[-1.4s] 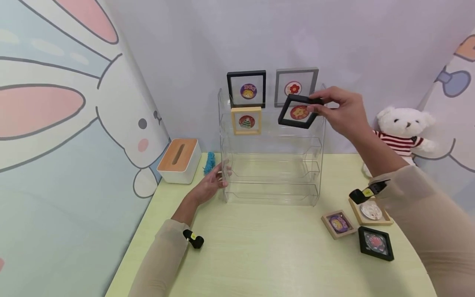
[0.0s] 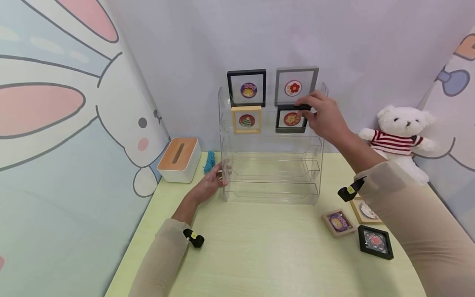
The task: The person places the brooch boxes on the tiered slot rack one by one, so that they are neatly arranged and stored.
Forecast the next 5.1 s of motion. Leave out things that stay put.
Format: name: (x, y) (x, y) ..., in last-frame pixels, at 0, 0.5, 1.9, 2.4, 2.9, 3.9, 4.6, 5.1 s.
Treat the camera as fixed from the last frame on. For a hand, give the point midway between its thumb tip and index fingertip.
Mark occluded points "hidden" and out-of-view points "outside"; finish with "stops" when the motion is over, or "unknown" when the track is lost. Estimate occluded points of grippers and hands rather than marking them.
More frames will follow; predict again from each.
wooden brooch box with white badge: (368, 212) (368, 212) (368, 212) (368, 212) (368, 212) (371, 210) (367, 203) (365, 201)
right hand: (300, 108) (303, 108) (366, 158) (373, 188) (380, 200) (377, 201) (378, 195) (376, 192)

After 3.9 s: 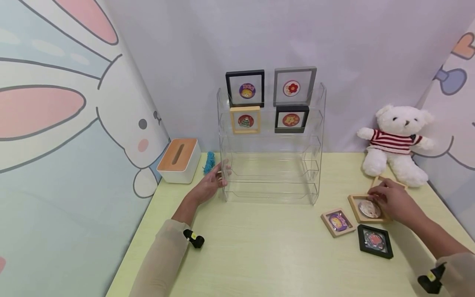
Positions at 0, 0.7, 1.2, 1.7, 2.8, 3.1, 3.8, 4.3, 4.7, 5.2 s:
wooden brooch box with white badge: (370, 209) (365, 202) (362, 200) (361, 198) (342, 162) (320, 159) (267, 140) (250, 145) stops
right hand: (376, 200) (377, 194) (375, 191) (373, 188) (356, 154) (331, 147) (269, 130) (251, 136) (249, 138) (258, 139)

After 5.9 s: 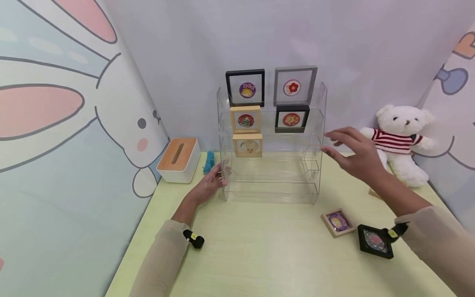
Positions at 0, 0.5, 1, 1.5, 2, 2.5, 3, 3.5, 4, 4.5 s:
wooden brooch box with pale green badge: (375, 193) (375, 193) (375, 193) (390, 191) (388, 191) (388, 192) (388, 193) (386, 192) (376, 178) (361, 165)
right hand: (328, 143) (379, 166) (409, 182) (409, 186) (407, 188) (409, 189) (405, 185) (403, 182) (390, 168) (376, 155)

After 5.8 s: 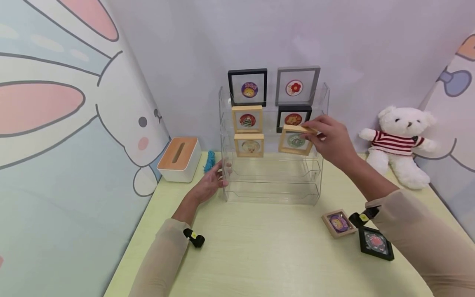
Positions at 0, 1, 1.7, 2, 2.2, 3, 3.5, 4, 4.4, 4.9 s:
right hand: (305, 132) (298, 136) (299, 137) (310, 137) (325, 141) (373, 205) (380, 229) (378, 236) (381, 237) (384, 232)

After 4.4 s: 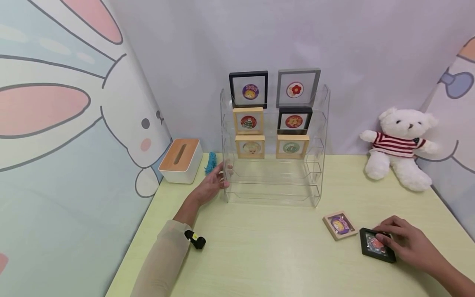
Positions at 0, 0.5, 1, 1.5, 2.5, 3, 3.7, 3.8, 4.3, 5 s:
black brooch box with red patterned badge: (378, 245) (380, 240) (379, 235) (377, 223) (329, 177) (292, 170) (257, 167) (255, 169) (251, 171) (251, 171)
right hand: (382, 239) (385, 233) (387, 229) (384, 217) (334, 172) (294, 164) (256, 166) (254, 167) (252, 168) (263, 169)

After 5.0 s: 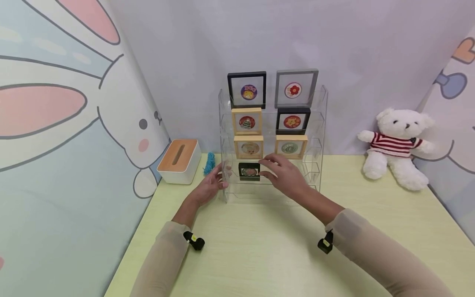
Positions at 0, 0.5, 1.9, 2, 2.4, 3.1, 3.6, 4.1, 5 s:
wooden brooch box with purple badge: (338, 225) (338, 225) (338, 225) (338, 226) (339, 225) (344, 220) (345, 216) (334, 195) (287, 166)
right hand: (261, 169) (293, 179) (342, 218) (340, 219) (340, 218) (348, 213) (351, 210) (341, 191) (293, 163)

